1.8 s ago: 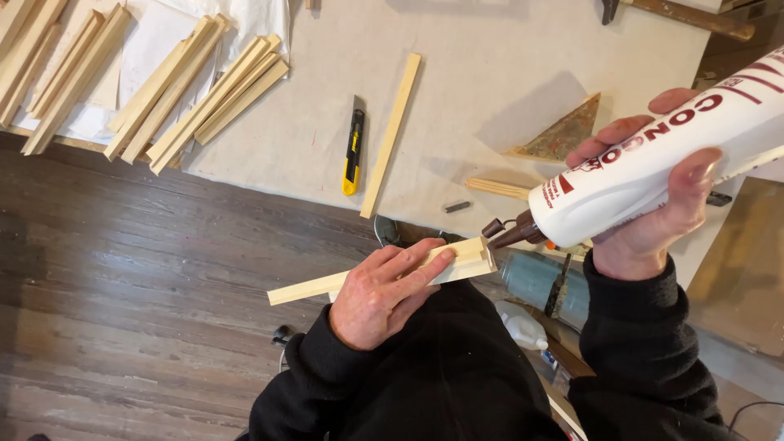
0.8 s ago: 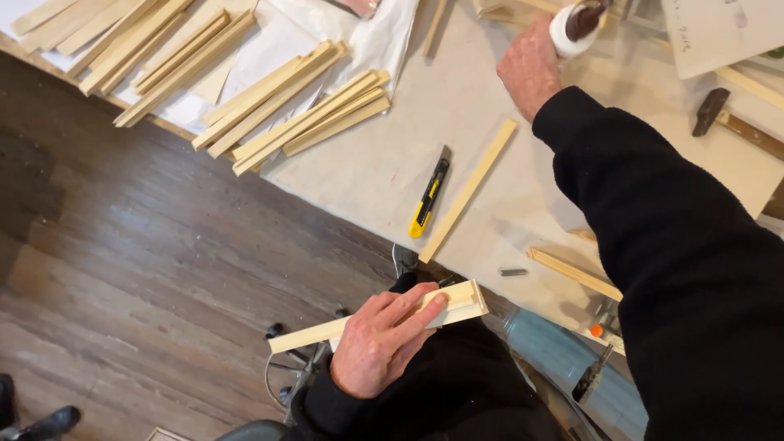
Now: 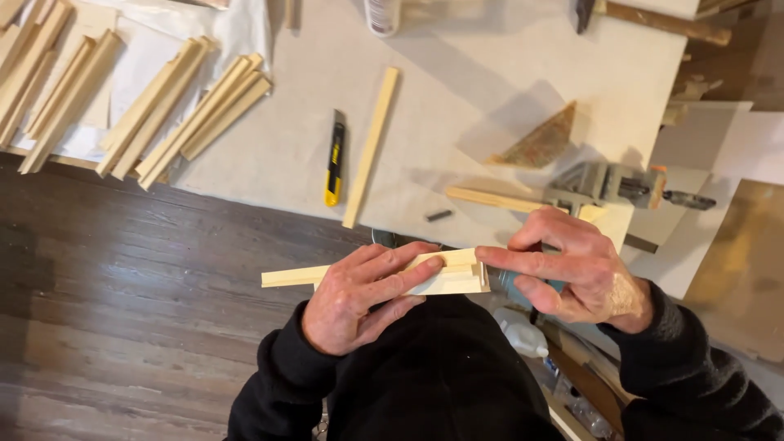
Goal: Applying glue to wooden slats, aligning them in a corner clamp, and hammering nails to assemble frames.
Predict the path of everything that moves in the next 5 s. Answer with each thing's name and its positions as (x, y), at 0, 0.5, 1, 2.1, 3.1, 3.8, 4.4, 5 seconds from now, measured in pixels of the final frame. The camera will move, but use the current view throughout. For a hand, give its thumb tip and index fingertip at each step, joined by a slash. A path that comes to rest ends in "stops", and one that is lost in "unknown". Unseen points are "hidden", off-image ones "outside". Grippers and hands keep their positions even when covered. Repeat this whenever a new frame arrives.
long wooden slat: (365, 268) (459, 330) (471, 343) (475, 351) (478, 348) (475, 348) stops
short wooden slat: (410, 285) (500, 350) (508, 363) (516, 377) (518, 376) (516, 372) stops
left hand: (416, 302)/(437, 257) (498, 363)/(532, 324) (511, 377)/(543, 339) (517, 391)/(549, 351) (520, 390)/(554, 350) (517, 386)/(547, 347) stops
right hand: (520, 272)/(489, 251) (638, 364)/(611, 353) (635, 399)/(612, 376) (634, 337)/(607, 342) (633, 341)/(602, 343) (666, 398)/(636, 381) (637, 383)/(604, 359) (636, 396)/(596, 359)

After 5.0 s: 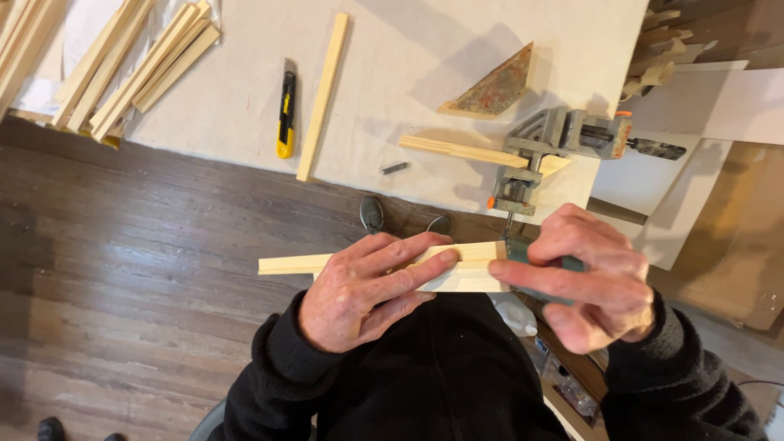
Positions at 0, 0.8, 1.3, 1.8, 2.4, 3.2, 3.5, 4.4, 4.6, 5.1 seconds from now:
long wooden slat: (376, 258) (381, 260) (395, 262) (432, 270) (435, 246) (576, 81) (556, 67) (534, 61) stops
short wooden slat: (419, 283) (426, 283) (447, 287) (538, 290) (534, 268) (505, 108) (487, 117) (500, 99) stops
paint-stained triangular plate: (499, 88) (499, 88) (499, 88) (499, 88) (499, 88) (499, 88) (499, 88) (470, 69) (484, 76) (523, 102)
left hand: (425, 300)/(450, 251) (428, 302)/(451, 252) (436, 303)/(459, 251) (461, 302)/(489, 256) (501, 293)/(534, 266) (499, 181)/(528, 164) (474, 155)/(490, 139) (445, 83)/(448, 60) (455, 90)/(465, 68) (494, 114)/(505, 86)
right hand: (540, 301)/(502, 266) (563, 306)/(522, 260) (619, 340)/(559, 281) (569, 267)/(554, 253) (563, 260)/(544, 253) (560, 88)/(583, 53) (549, 52)/(581, 13) (538, 65)/(561, 36) (539, 68)/(558, 38) (537, 74)/(555, 46)

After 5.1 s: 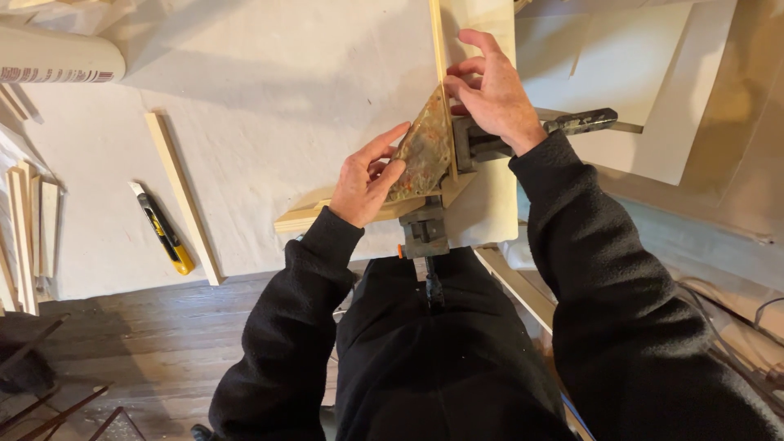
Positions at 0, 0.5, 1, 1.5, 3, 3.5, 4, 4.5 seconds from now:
short wooden slat: (368, 206) (368, 206) (351, 216) (351, 216) (397, 194) (408, 192) (405, 189) (400, 187)
paint-stained triangular plate: (424, 152) (419, 155) (413, 166) (413, 168) (423, 142) stops
left hand: (400, 165)/(405, 125) (397, 164)/(403, 128) (366, 231)/(364, 183) (343, 224)/(351, 191) (412, 210)/(420, 200) stops
right hand: (448, 83)/(463, 34) (444, 84)/(457, 38) (418, 189)/(393, 121) (421, 197)/(389, 144) (450, 276)/(471, 251) (437, 289)/(435, 275) (441, 287)/(424, 292) (449, 286)/(431, 290)

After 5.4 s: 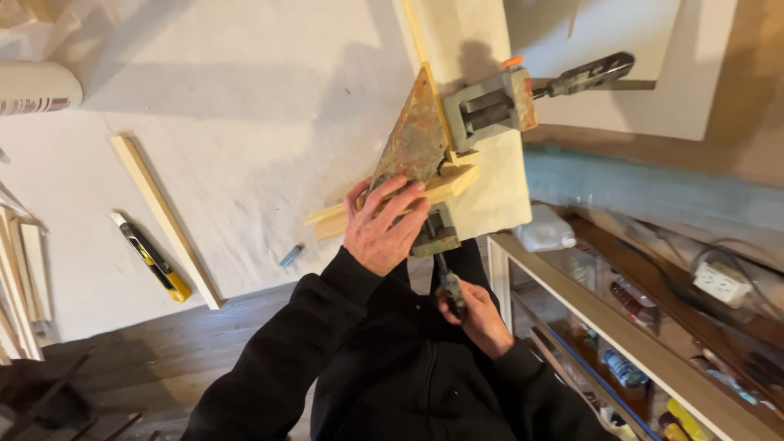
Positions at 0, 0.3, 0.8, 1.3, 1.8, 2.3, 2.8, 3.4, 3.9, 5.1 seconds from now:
long wooden slat: (420, 51) (420, 51) (420, 51) (462, 51) (453, 42) (440, 46) stops
short wooden slat: (398, 202) (408, 206) (406, 208) (421, 203) (417, 203) (413, 201) (412, 200) (410, 208) (408, 204) (396, 201)
paint-stained triangular plate: (415, 138) (437, 144) (437, 146) (444, 132) (438, 134) (436, 135) (431, 132) (430, 136) (432, 133) (429, 128)
gray metal corner clamp with screw handles: (452, 149) (476, 153) (480, 147) (480, 147) (480, 147) (480, 147) (468, 147) (469, 151) (472, 146) (471, 143)
left hand: (419, 214)/(425, 203) (430, 220)/(439, 207) (453, 228)/(455, 204) (468, 210)/(479, 163) (463, 213)/(477, 170) (462, 203)/(473, 168) (460, 208)/(473, 166) (458, 210)/(471, 171) (455, 203)/(470, 170) (457, 211)/(456, 173)
right hand: (463, 279)/(439, 291) (471, 287)/(452, 299) (536, 246)/(514, 243) (456, 13)/(454, 17) (450, 22)/(470, 1) (586, 128)/(587, 84) (613, 76)/(596, 83) (606, 77)/(596, 119) (613, 111)/(601, 81) (553, 117)/(573, 66)

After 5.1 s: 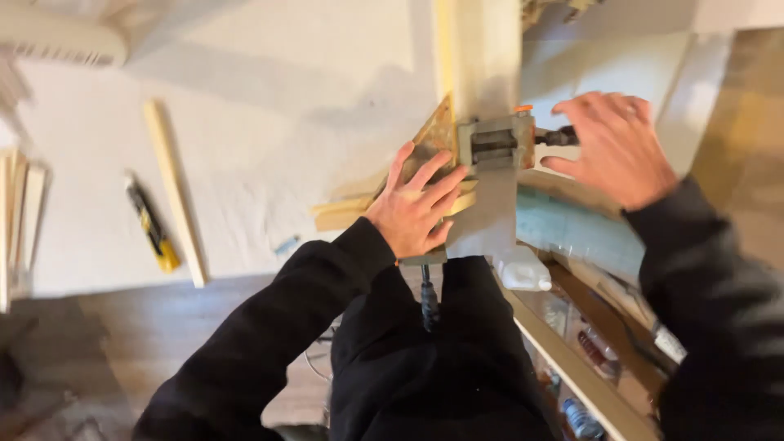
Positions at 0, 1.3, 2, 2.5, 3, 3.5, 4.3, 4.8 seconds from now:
short wooden slat: (394, 208) (389, 206) (380, 208) (378, 207) stops
left hand: (448, 225)/(452, 191) (343, 193)/(347, 163) (329, 204)/(342, 193) (333, 199)/(349, 187) (332, 200)/(348, 186) (329, 197)/(345, 183) (327, 195)/(342, 181) (325, 196)/(338, 180)
right hand: (541, 152)/(562, 111) (394, 228)/(452, 189) (401, 220)/(440, 195) (399, 220)/(439, 196) (398, 225)/(437, 197) (402, 225)/(444, 192) (450, 181)/(458, 183) (448, 180)/(455, 184)

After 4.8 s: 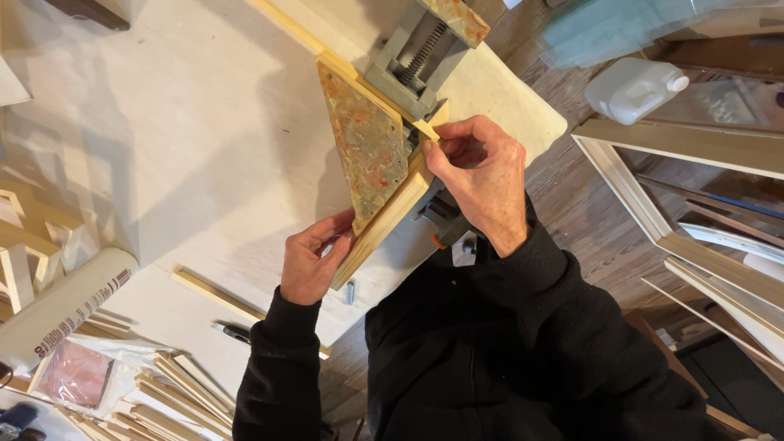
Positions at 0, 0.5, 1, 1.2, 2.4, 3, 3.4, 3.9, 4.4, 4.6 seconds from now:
short wooden slat: (386, 218) (387, 215) (381, 222) (383, 221) (388, 221) (384, 221) (386, 221) (395, 218) (404, 219) (408, 219)
paint-stained triangular plate: (366, 141) (366, 141) (366, 141) (366, 141) (366, 141) (366, 141) (366, 141) (362, 129) (371, 122) (376, 122)
gray metal corner clamp with screw handles: (410, 120) (410, 120) (410, 120) (410, 120) (414, 136) (411, 134) (414, 136) (413, 127) (420, 120) (424, 122)
left hand: (349, 237)/(351, 212) (350, 235)/(353, 211) (344, 238)/(347, 214) (345, 240)/(348, 215) (347, 242)/(349, 216) (343, 241)/(347, 217) (339, 238)/(338, 216) (437, 201)/(439, 151) (432, 204)/(444, 149) (435, 205)/(447, 153)
right hand: (428, 143)/(441, 137) (430, 143)/(442, 138) (422, 145)/(457, 129) (426, 150)/(460, 135) (510, 271)/(515, 246) (514, 253)/(489, 273) (497, 270)/(490, 255) (496, 270)/(503, 246) (493, 267)/(504, 252) (495, 265)/(508, 255)

